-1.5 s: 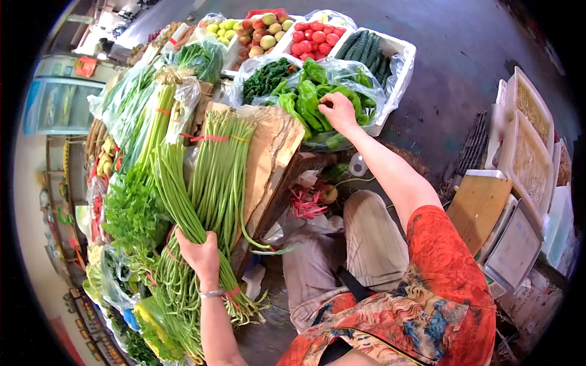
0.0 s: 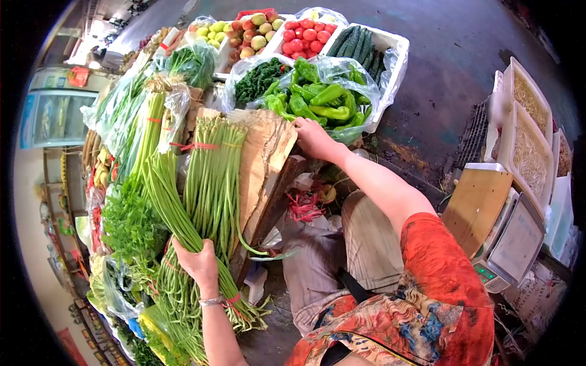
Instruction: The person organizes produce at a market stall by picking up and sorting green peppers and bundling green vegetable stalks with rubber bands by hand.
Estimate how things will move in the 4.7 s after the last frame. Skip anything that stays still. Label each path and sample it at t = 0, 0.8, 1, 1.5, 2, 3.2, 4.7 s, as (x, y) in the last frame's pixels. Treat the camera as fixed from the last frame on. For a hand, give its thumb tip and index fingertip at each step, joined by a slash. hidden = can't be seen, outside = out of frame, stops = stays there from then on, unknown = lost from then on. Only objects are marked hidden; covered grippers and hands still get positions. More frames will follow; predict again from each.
long light-green pepper: (330, 113) (334, 103) (335, 103) (305, 126) hidden (307, 131) (307, 131)
right hand: (301, 137)/(291, 136) (344, 111)/(338, 114) (347, 112)/(336, 116) (309, 132)/(306, 120) (297, 136)/(295, 131) (352, 99)/(349, 93) (351, 74)/(354, 59)

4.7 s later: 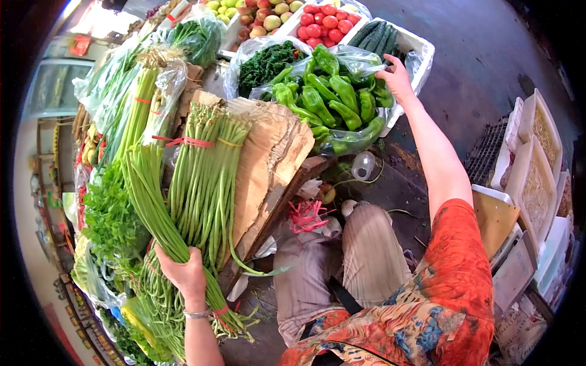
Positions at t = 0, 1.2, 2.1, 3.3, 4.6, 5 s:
right hand: (376, 73)/(381, 57) (376, 73)/(379, 55) (340, 97)/(333, 83) (363, 90)/(364, 82) (330, 98)/(330, 89) (339, 132)/(336, 122)

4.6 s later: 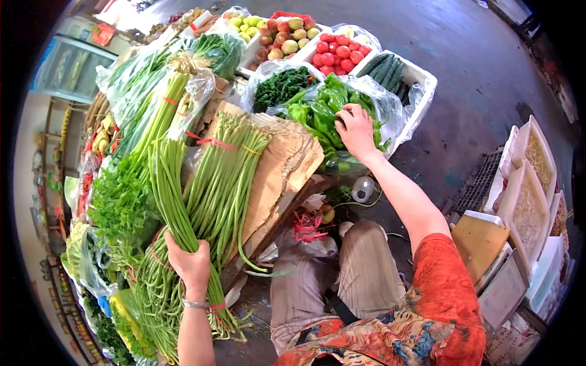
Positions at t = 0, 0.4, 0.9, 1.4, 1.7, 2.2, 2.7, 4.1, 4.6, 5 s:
bundle of green garlic scapes: (186, 240) (187, 239) (186, 237) (185, 237) (186, 238) (187, 246) (237, 340) (285, 347) (271, 363) (267, 359)
left hand: (198, 239)/(182, 228) (197, 241)/(181, 230) (198, 242)/(181, 231) (198, 241)/(183, 232) (198, 241)/(183, 230) (197, 244)/(179, 233) (258, 353)/(238, 328) (287, 365)/(277, 350) outside/(276, 352) outside/(275, 343)
right hand: (338, 123)/(339, 115) (344, 153)/(343, 144) (348, 282)/(343, 278) (345, 272)/(341, 269) (348, 271)/(345, 268) (346, 273)/(343, 271) (315, 318)/(304, 295) (290, 310)/(292, 299) (266, 352)/(268, 316) outside/(257, 365)

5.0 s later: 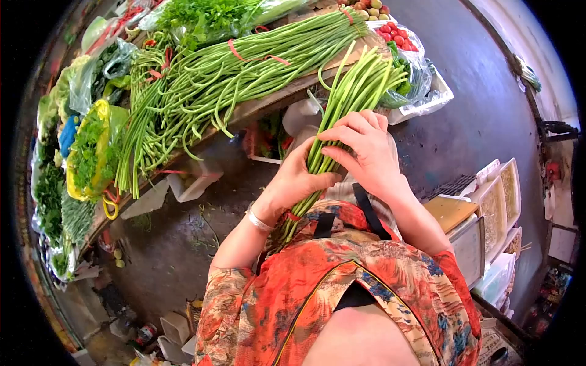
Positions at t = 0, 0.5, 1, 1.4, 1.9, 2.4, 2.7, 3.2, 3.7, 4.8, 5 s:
bundle of green garlic scapes: (328, 146) (330, 151) (331, 151) (328, 151) (362, 160) (372, 152) (362, 144) (355, 148) (366, 162) (377, 162) (378, 165)
left hand: (338, 178)/(334, 141) (339, 181)/(334, 149) (342, 184)/(335, 148) (333, 183)/(329, 146) (338, 214)/(340, 177) (385, 169)/(384, 149) (377, 157)/(377, 137) (372, 156)/(382, 136) (379, 175)/(382, 157) (384, 178)/(384, 160) (384, 196)/(383, 154)
right hand: (331, 152)/(326, 139) (331, 150)/(331, 142) (335, 153)/(334, 146) (398, 114)/(394, 117) (407, 116)/(388, 89) (400, 122)/(385, 102) (388, 134)/(379, 120) (392, 131)/(381, 120) (421, 133)/(387, 92) (406, 118)/(406, 110) (414, 112)/(413, 105)

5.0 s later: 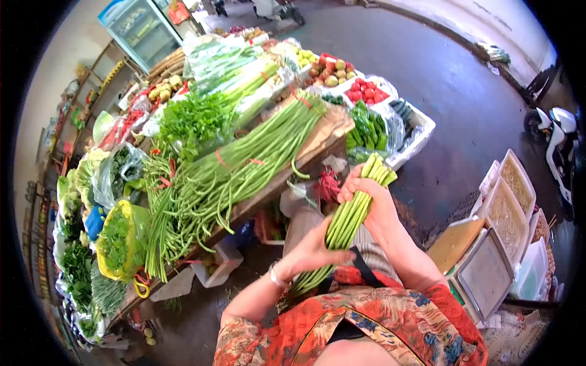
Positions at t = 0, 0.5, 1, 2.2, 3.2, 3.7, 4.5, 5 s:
bundle of green garlic scapes: (341, 233) (332, 238) (348, 208) (348, 240) (356, 240) (372, 231) (390, 241) (346, 211)
left hand: (354, 256)/(349, 220) (320, 274)/(319, 255) (350, 243)/(348, 222) (340, 255)/(340, 243) (369, 253)/(371, 236) (366, 246)/(366, 233) (389, 253)/(391, 240) (369, 224)/(366, 200)
right hand: (357, 181)/(357, 174) (372, 166)/(370, 155) (325, 222)/(328, 206) (350, 260)/(342, 236) (347, 256)/(343, 242) (345, 255)/(337, 243) (347, 251)/(334, 232) (356, 240)/(346, 203)

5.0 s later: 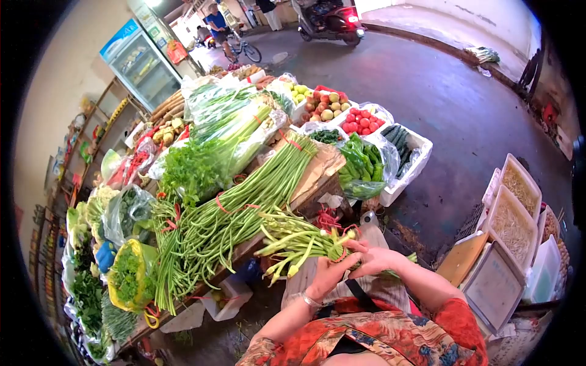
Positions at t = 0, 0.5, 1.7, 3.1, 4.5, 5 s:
bundle of green garlic scapes: (337, 249) (383, 276) (324, 258) (316, 259) (336, 266) (322, 267)
left hand: (358, 260)/(355, 237) (377, 279)/(382, 262) (351, 262)/(345, 257) (347, 268)/(342, 254) (351, 265)/(346, 256) (342, 265)/(336, 257)
right hand: (350, 274)/(338, 240) (361, 278)/(355, 268) (361, 284)/(358, 271) (426, 350)/(423, 347) (418, 302)/(418, 299) (396, 269)/(396, 266)

